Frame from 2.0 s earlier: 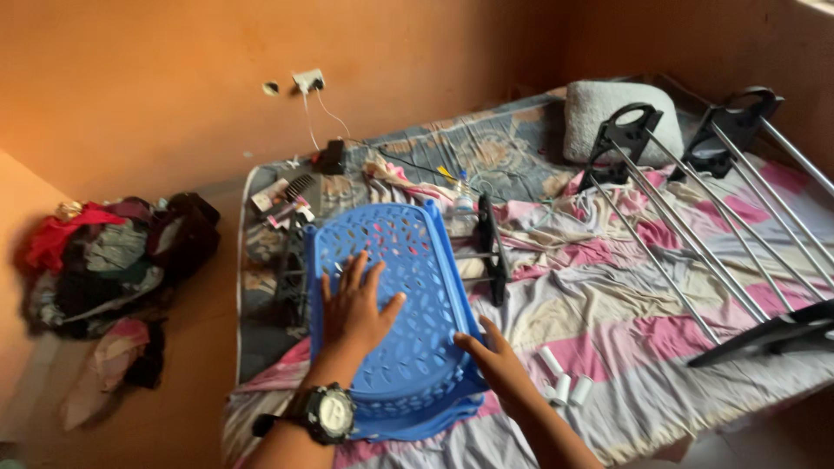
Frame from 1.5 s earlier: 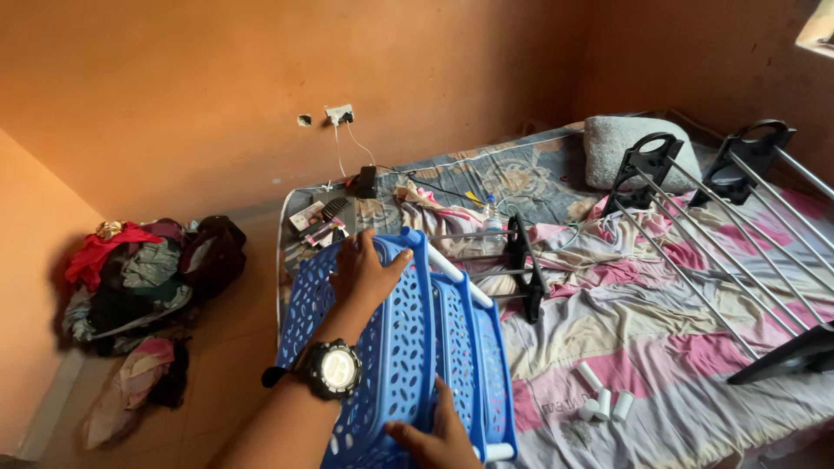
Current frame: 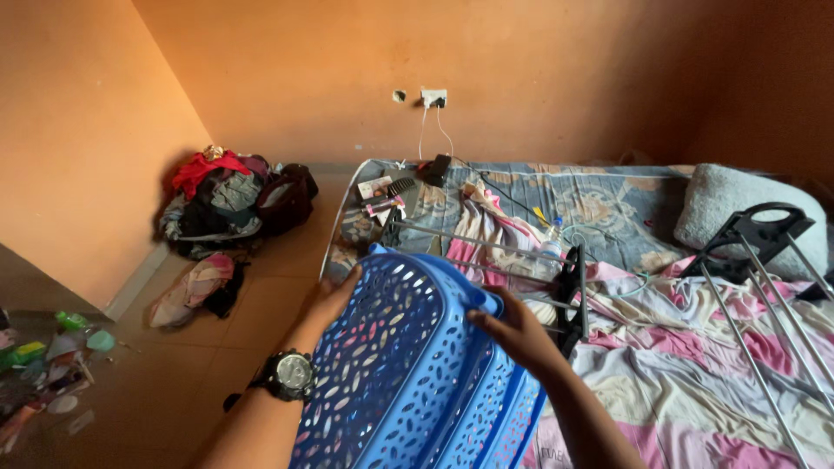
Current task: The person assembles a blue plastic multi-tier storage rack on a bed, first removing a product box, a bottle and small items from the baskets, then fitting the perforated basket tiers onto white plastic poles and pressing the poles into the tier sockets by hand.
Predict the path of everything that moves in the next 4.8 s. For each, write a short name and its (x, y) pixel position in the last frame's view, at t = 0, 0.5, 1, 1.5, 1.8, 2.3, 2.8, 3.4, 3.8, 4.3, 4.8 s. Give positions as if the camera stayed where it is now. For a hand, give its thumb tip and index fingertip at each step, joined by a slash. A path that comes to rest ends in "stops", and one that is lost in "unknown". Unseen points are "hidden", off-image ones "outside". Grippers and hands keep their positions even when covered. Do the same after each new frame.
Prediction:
blue plastic three-tier basket rack with white poles: (417, 371) (438, 338) (439, 370) (431, 368) (436, 368) (431, 387) (437, 394) (405, 411) (376, 405) (386, 406) (398, 415)
left hand: (362, 267)/(339, 297) (321, 241)/(345, 253) (361, 353)/(343, 303) (363, 350)/(340, 298) (355, 388)/(332, 349) (349, 427)/(326, 386) (358, 350)/(323, 303) (378, 312)/(379, 267) (389, 339)/(394, 288) (401, 335)/(403, 290) (418, 341)/(417, 295)
right hand: (473, 316)/(476, 293) (379, 409)/(410, 353) (334, 439)/(326, 417) (350, 433)/(346, 408) (356, 430)/(354, 416) outside/(353, 444) outside/(361, 457) (298, 452)/(308, 428) (378, 400)/(384, 378) (416, 330)/(430, 308) (425, 334)/(431, 311)

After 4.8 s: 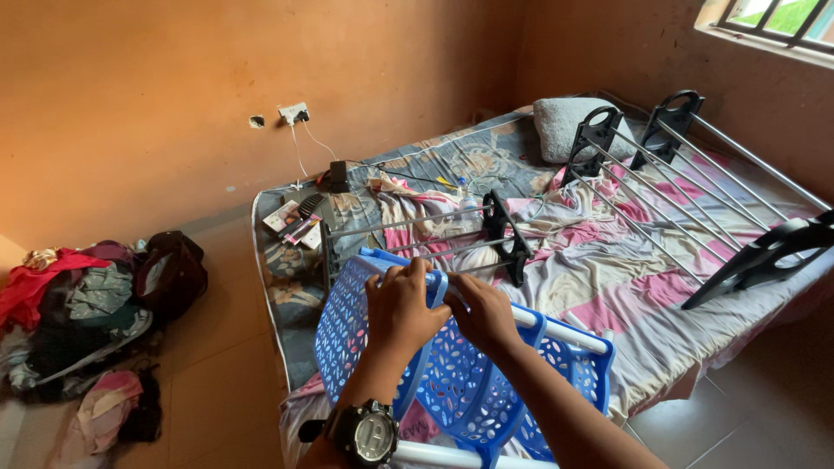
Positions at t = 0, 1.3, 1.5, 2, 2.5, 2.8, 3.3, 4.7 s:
blue plastic three-tier basket rack with white poles: (463, 371) (480, 354) (480, 345) (482, 336) (483, 326) (488, 318) (468, 332) (450, 330)
left hand: (447, 305)/(428, 268) (456, 372)/(418, 283) (444, 347)/(415, 266) (445, 345)/(433, 253) (451, 336)/(439, 245) (476, 310)/(424, 235) (328, 312)/(346, 320) (458, 331)/(439, 336)
right hand: (447, 298)/(444, 276) (491, 276)/(496, 253) (478, 336)/(486, 318) (422, 379)/(423, 359) (425, 375)/(431, 345) (452, 368)/(463, 362) (566, 294)/(551, 302) (462, 329)/(461, 332)

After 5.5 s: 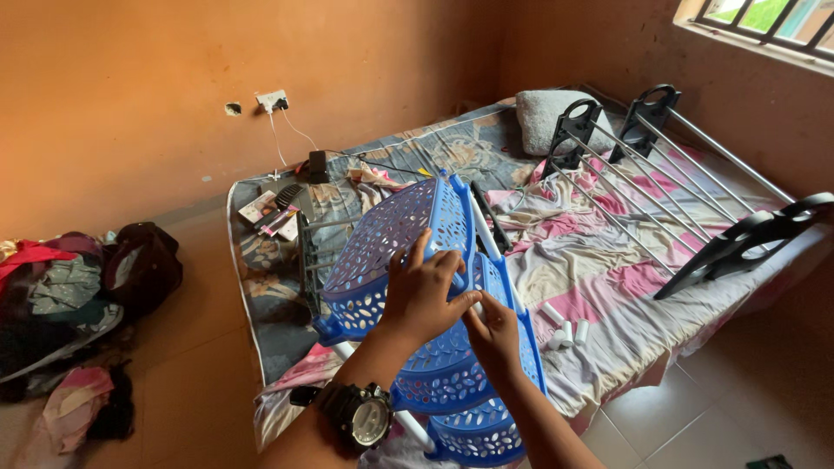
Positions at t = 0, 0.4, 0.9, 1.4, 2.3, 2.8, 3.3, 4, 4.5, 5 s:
blue plastic three-tier basket rack with white poles: (430, 319) (451, 321) (453, 318) (396, 269) (412, 298) (420, 304) (409, 303) (409, 305) (384, 297) (395, 293)
left hand: (475, 296)/(455, 272) (436, 341)/(418, 253) (349, 282)/(373, 286) (429, 331)/(402, 322) (494, 391)/(506, 335) (514, 379)/(512, 353) (507, 374)/(501, 354) (502, 372)/(496, 353) (450, 330)/(445, 319) (347, 218)/(343, 208)
right hand: (464, 304)/(469, 315) (494, 305)/(495, 314) (502, 304)/(504, 301) (484, 217)/(481, 214) (504, 389)/(489, 366) (502, 375)/(507, 352) (492, 374)/(491, 364) (484, 363)/(483, 363) (491, 353)/(480, 333) (471, 255)/(475, 214)

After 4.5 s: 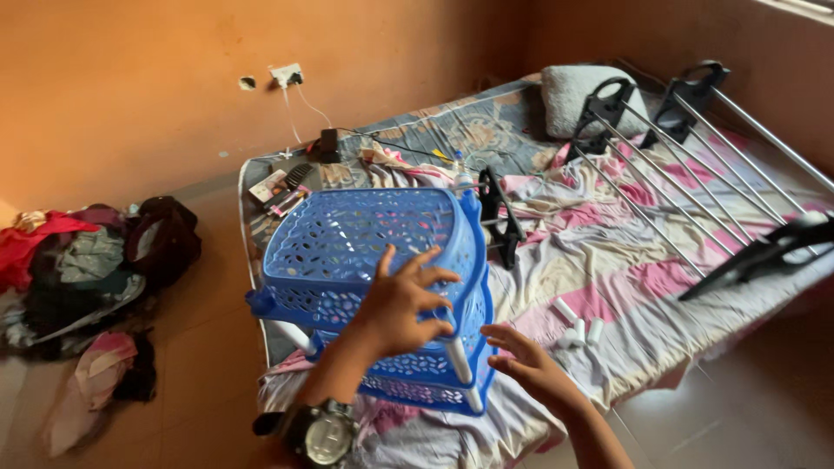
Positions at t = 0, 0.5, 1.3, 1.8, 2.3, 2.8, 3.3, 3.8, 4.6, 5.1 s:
blue plastic three-tier basket rack with white poles: (378, 293) (387, 290) (440, 332) (455, 330) (439, 340) (433, 353) (444, 354) (449, 356) (453, 369) (443, 359)
left hand: (446, 332)/(441, 319) (336, 209)/(334, 197) (317, 293)/(320, 279) (349, 316)/(351, 310) (330, 337)/(338, 330) (324, 329)/(312, 333) (351, 337)/(337, 294) (339, 340)/(328, 297) (344, 342)/(320, 293) (347, 282)/(344, 294)
right hand: (490, 355)/(481, 331) (473, 252)/(480, 207) (547, 276)/(559, 266) (367, 332)/(372, 316) (347, 358)/(362, 344) (335, 391)/(355, 380) (343, 380)/(345, 367) (362, 285)/(355, 270) (555, 321)/(598, 306) (567, 317)/(567, 320)

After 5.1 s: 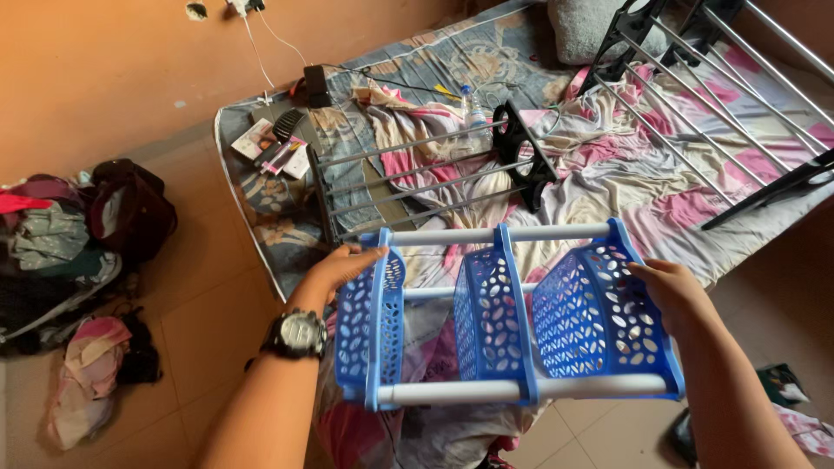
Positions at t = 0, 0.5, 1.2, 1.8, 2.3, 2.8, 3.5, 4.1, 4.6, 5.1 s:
blue plastic three-tier basket rack with white poles: (502, 315) (495, 287) (492, 326) (495, 328) (496, 277) (508, 299) (514, 303) (508, 317) (510, 327) (503, 328)
left hand: (393, 245)/(381, 257) (388, 328)/(344, 286) (401, 328)/(355, 294) (403, 309)/(359, 260) (408, 330)/(337, 296) (412, 364)/(353, 315) (403, 342)/(404, 313) (392, 365)/(383, 355) (388, 392)/(384, 378) (371, 379)/(372, 353)
right hand: (628, 261)/(624, 263) (630, 338)/(628, 310) (630, 317)/(618, 308) (625, 300)/(615, 290) (613, 326)/(616, 311) (667, 364)/(672, 322) (405, 351)/(411, 330) (399, 381)/(397, 372) (407, 322)/(408, 306) (432, 251)/(419, 232)

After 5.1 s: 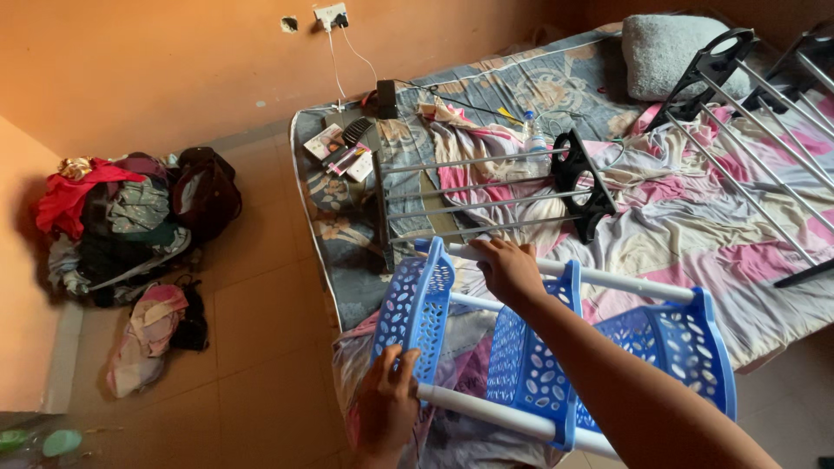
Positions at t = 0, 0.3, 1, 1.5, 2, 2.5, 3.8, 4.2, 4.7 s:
blue plastic three-tier basket rack with white poles: (547, 352) (551, 350) (531, 358) (524, 363) (520, 370) (512, 390) (497, 346) (503, 340) (477, 351)
left hand: (410, 379)/(415, 353) (417, 377)/(425, 355) (395, 402)/(397, 393) (398, 353)/(405, 318) (394, 349)/(404, 319) (393, 396)/(391, 374) (384, 393)/(380, 378) (371, 393)/(365, 386) (329, 394)/(315, 380)
right hand: (482, 265)/(473, 245) (492, 264)/(481, 239) (455, 362)/(436, 331) (449, 376)/(429, 344) (439, 425)/(412, 400) (443, 411)/(439, 391) (466, 215)/(464, 216) (468, 222)/(467, 222) (443, 236)/(455, 226)

